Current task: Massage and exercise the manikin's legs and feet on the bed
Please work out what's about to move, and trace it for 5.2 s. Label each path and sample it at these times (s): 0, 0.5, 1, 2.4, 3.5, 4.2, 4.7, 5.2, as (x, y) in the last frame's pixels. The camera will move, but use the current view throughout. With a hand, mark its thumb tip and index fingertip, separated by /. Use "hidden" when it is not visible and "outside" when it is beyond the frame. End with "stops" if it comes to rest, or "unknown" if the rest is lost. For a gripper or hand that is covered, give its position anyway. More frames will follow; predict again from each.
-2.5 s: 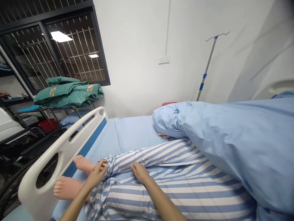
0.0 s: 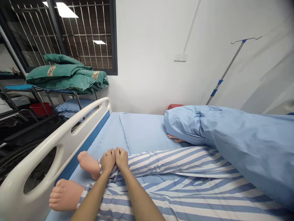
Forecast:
manikin leg in striped pajamas: (145, 163) (144, 161) (148, 162) (151, 160) (153, 160) (153, 158) (156, 158) (151, 158)
left hand: (114, 150)/(115, 154) (117, 153)/(115, 156) (122, 145)/(125, 150) (134, 146)/(136, 150) (142, 147)/(143, 153) (152, 141)/(154, 148) (163, 136)/(164, 145) (167, 141)/(167, 150)
right hand: (118, 147)/(116, 155) (122, 145)/(122, 153) (126, 144)/(124, 151) (142, 140)/(142, 148) (151, 144)/(152, 152) (154, 142)/(155, 148) (166, 139)/(167, 147) (171, 137)/(174, 145)

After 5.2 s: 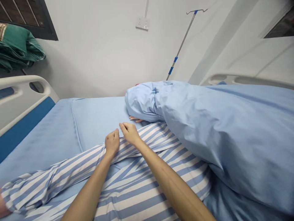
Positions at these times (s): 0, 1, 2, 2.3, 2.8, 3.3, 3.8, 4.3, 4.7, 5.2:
manikin leg in striped pajamas: (94, 158) (102, 156) (108, 155) (106, 158) (103, 158) (97, 160) (89, 164) (84, 166) (89, 163) (92, 163)
left hand: (118, 130)/(119, 139) (132, 125)/(132, 132) (145, 123)/(145, 129) (138, 125)/(138, 131) (41, 158)/(38, 171) (45, 165)/(48, 170) (43, 170)/(51, 167) (28, 158)/(31, 170) (44, 163)/(50, 166) (50, 158)/(50, 168)
right hand: (121, 124)/(124, 133) (137, 119)/(139, 127) (158, 113)/(156, 120) (156, 115)/(154, 121) (152, 117)/(151, 124) (94, 139)/(96, 148) (36, 165)/(38, 176) (38, 161)/(40, 172) (39, 158)/(42, 169) (49, 154)/(51, 167)

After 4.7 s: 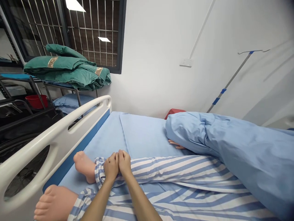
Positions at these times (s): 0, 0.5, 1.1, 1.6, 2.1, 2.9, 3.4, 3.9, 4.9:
manikin leg in striped pajamas: (149, 169) (152, 170) (153, 171) (155, 168) (156, 168) (156, 167) (156, 167) (157, 167) (159, 167)
left hand: (117, 156)/(118, 160) (122, 154)/(121, 161) (125, 153)/(127, 157) (131, 149)/(130, 156) (134, 151)/(135, 158) (139, 148)/(138, 156) (141, 151)/(140, 157) (146, 149)/(147, 157) (157, 150)/(157, 157)
right hand: (122, 151)/(122, 160) (126, 150)/(124, 160) (130, 148)/(129, 157) (136, 149)/(133, 157) (138, 147)/(139, 155) (143, 145)/(143, 154) (145, 149)/(144, 157) (151, 147)/(149, 154) (162, 146)/(162, 154)

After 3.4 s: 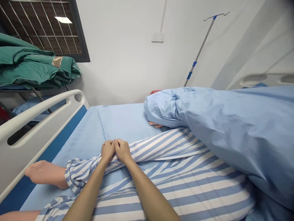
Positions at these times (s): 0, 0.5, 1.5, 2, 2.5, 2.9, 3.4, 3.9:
manikin leg in striped pajamas: (130, 153) (130, 153) (132, 153) (133, 153) (135, 153) stops
left hand: (114, 142)/(114, 149) (118, 140)/(120, 146) (130, 137)/(131, 144) (133, 139)/(132, 146) (146, 135)/(148, 141) (146, 135)/(147, 142) (156, 129)/(158, 134) (159, 129)/(159, 135)
right hand: (115, 140)/(115, 148) (121, 136)/(121, 143) (133, 132)/(134, 140) (139, 132)/(141, 140) (149, 126)/(149, 133) (152, 128)/(155, 136) (161, 123)/(162, 130) (163, 122)/(163, 129)

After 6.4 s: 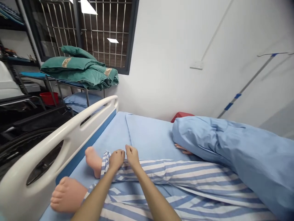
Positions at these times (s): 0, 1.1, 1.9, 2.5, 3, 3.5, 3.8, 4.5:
manikin leg in striped pajamas: (156, 171) (151, 169) (148, 168) (148, 166) (143, 166) stops
left hand: (124, 151)/(124, 156) (128, 152)/(126, 156) (140, 152)/(138, 159) (165, 154)/(164, 160) (185, 154)/(184, 160) (198, 149)/(198, 157) (199, 156)/(197, 159) (210, 155)/(210, 161)
right hand: (127, 144)/(128, 153) (134, 147)/(133, 155) (164, 148)/(166, 157) (181, 148)/(183, 157) (190, 149)/(191, 157) (204, 151)/(202, 159) (205, 152)/(203, 158) (217, 153)/(217, 160)

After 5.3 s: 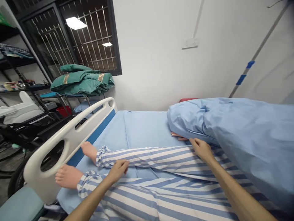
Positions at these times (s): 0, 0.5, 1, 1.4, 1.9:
manikin leg in striped pajamas: (154, 201) (156, 198) (157, 197) (155, 196) (156, 199)
left hand: (129, 161)/(126, 173) (101, 171)/(100, 178) (97, 169)/(95, 179) (99, 178)/(102, 176) (100, 170)/(102, 176)
right hand: (189, 139)/(195, 147) (104, 174)/(107, 187) (105, 174)/(104, 185) (94, 173)/(93, 184) (101, 171)/(98, 180)

